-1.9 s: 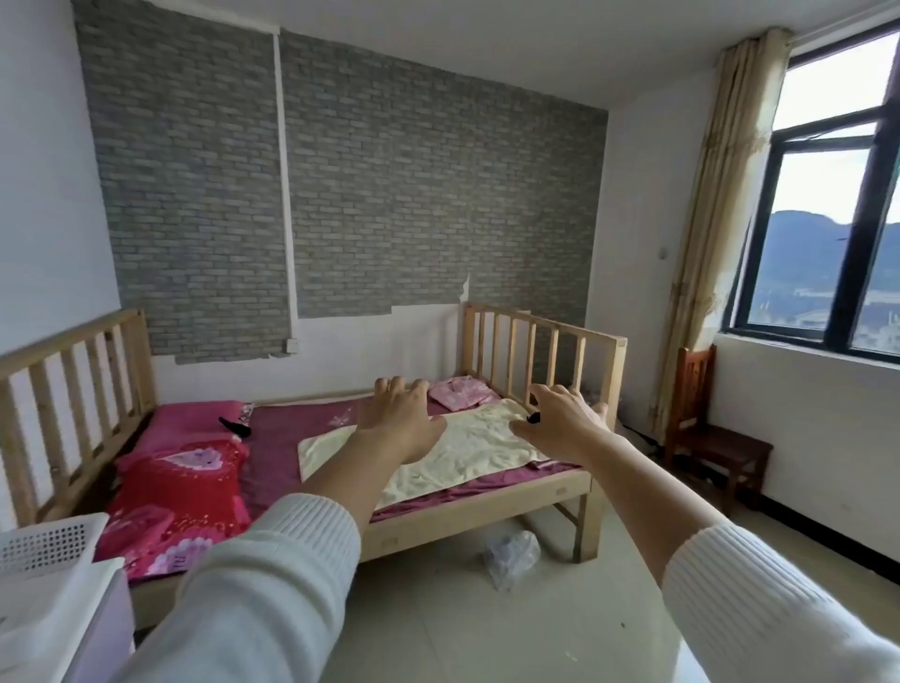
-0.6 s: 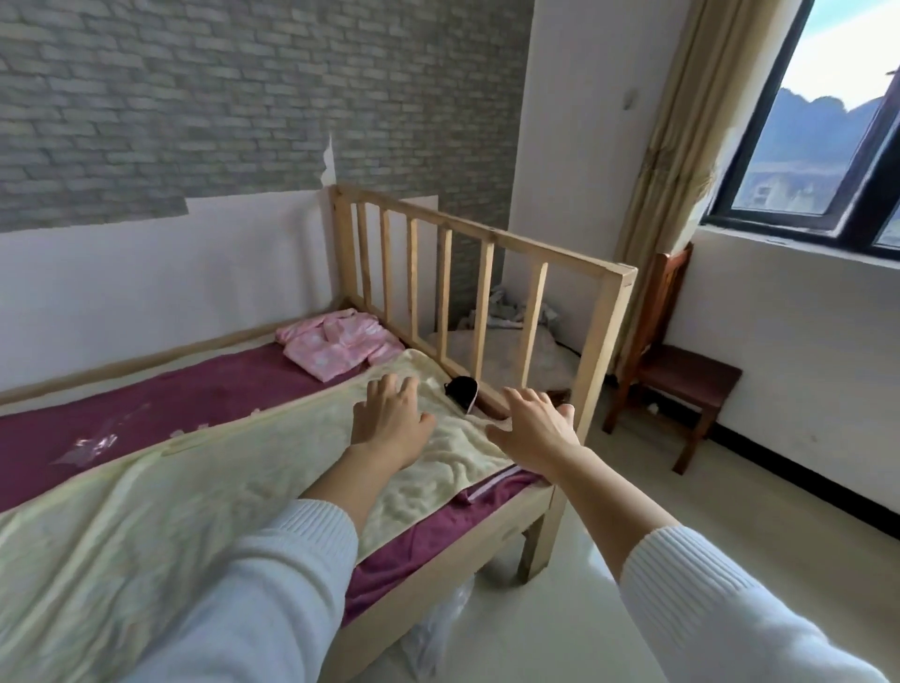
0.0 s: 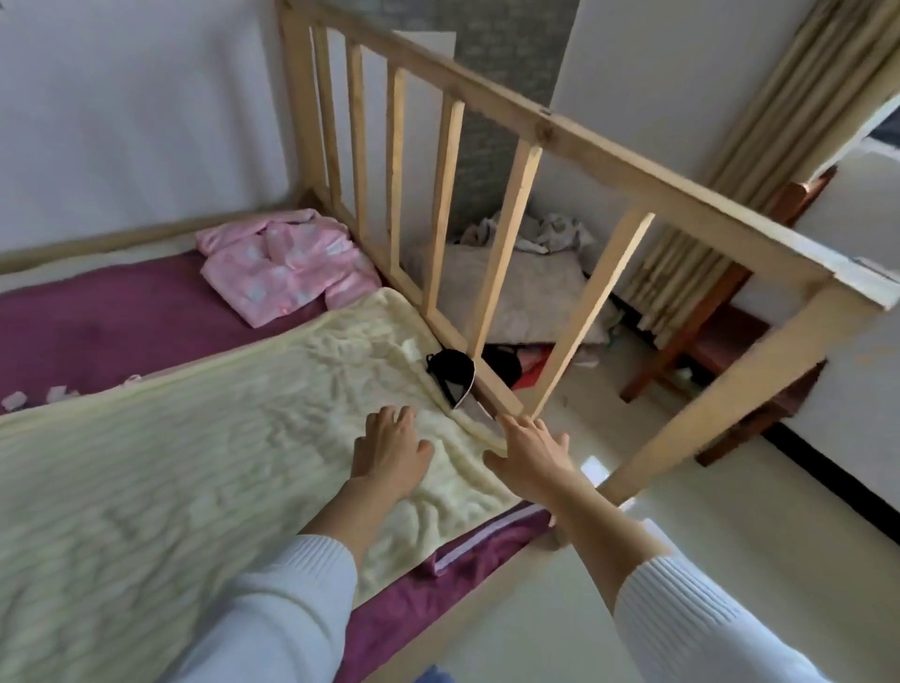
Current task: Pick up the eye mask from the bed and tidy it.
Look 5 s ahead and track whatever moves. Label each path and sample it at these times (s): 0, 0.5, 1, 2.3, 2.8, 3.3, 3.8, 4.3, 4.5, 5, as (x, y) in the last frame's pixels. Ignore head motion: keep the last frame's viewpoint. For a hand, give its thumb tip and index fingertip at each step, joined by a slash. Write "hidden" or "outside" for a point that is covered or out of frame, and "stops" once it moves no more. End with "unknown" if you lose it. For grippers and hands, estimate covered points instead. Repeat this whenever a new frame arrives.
purple eye mask with black strap: (453, 375) (453, 375) (456, 373) (145, 568) outside hidden hidden hidden hidden hidden
left hand: (425, 435)/(415, 411) (441, 395)/(440, 379) (434, 363)/(429, 342) (117, 612)/(113, 594) outside unknown
right hand: (483, 449)/(498, 410) (464, 384)/(470, 383) (476, 372)/(460, 370) (292, 516)/(291, 534) outside outside outside outside unknown

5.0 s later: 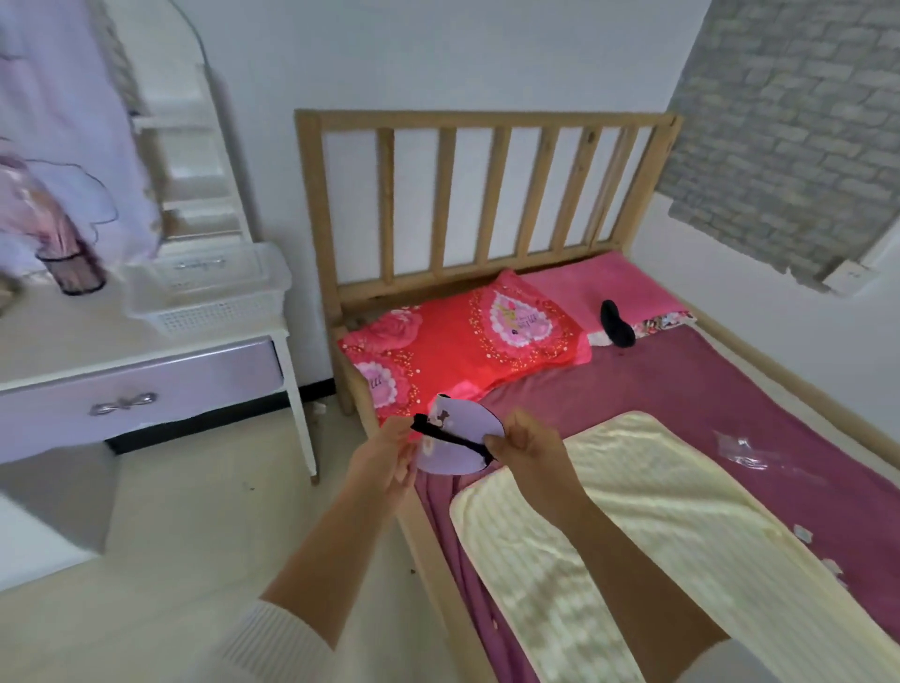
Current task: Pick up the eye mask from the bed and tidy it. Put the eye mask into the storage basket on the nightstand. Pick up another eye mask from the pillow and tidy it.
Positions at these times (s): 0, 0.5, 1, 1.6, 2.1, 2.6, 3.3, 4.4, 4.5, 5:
purple eye mask with black strap: (456, 437) (226, 329) (199, 267) (191, 310) stops
pink eye mask with black lining: (616, 324) (616, 324) (616, 324) (616, 324) (616, 324) (616, 324) (616, 324) (584, 303) (574, 290) (534, 295)
left hand: (417, 426)/(417, 433) (197, 328)/(206, 328) (166, 267)/(162, 265) (154, 294)/(129, 273) (289, 256)/(292, 242) (487, 291)/(493, 281) (543, 325)/(549, 319) (558, 307)/(559, 321) (555, 294)/(559, 312) (525, 291)/(535, 291)
right hand: (489, 445)/(521, 450) (256, 326)/(262, 331) (218, 258)/(220, 257) (205, 296)/(205, 296) (318, 264)/(316, 265) (519, 315)/(517, 315) (594, 328)/(599, 333) (590, 307)/(589, 300) (582, 293)/(581, 288) (534, 306)/(530, 294)

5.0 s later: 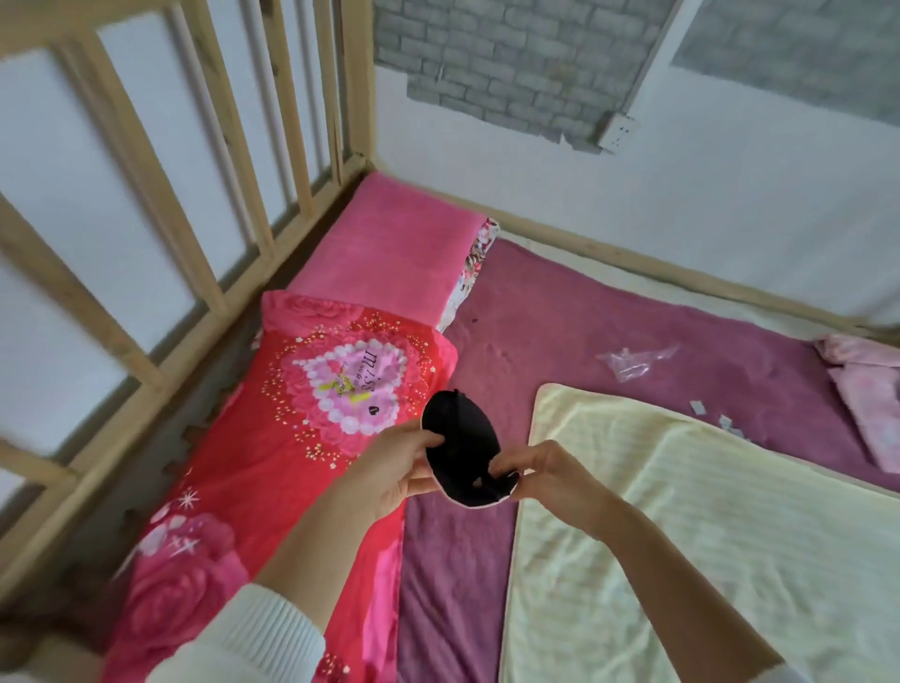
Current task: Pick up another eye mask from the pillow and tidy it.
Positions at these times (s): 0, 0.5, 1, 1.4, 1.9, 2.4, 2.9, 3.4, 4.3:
pink eye mask with black lining: (464, 449) outside outside outside outside outside outside outside outside
left hand: (439, 446)/(454, 432) (582, 667)/(587, 651) outside outside outside outside outside outside outside
right hand: (502, 495)/(477, 473) outside/(645, 582) outside outside outside outside outside outside outside

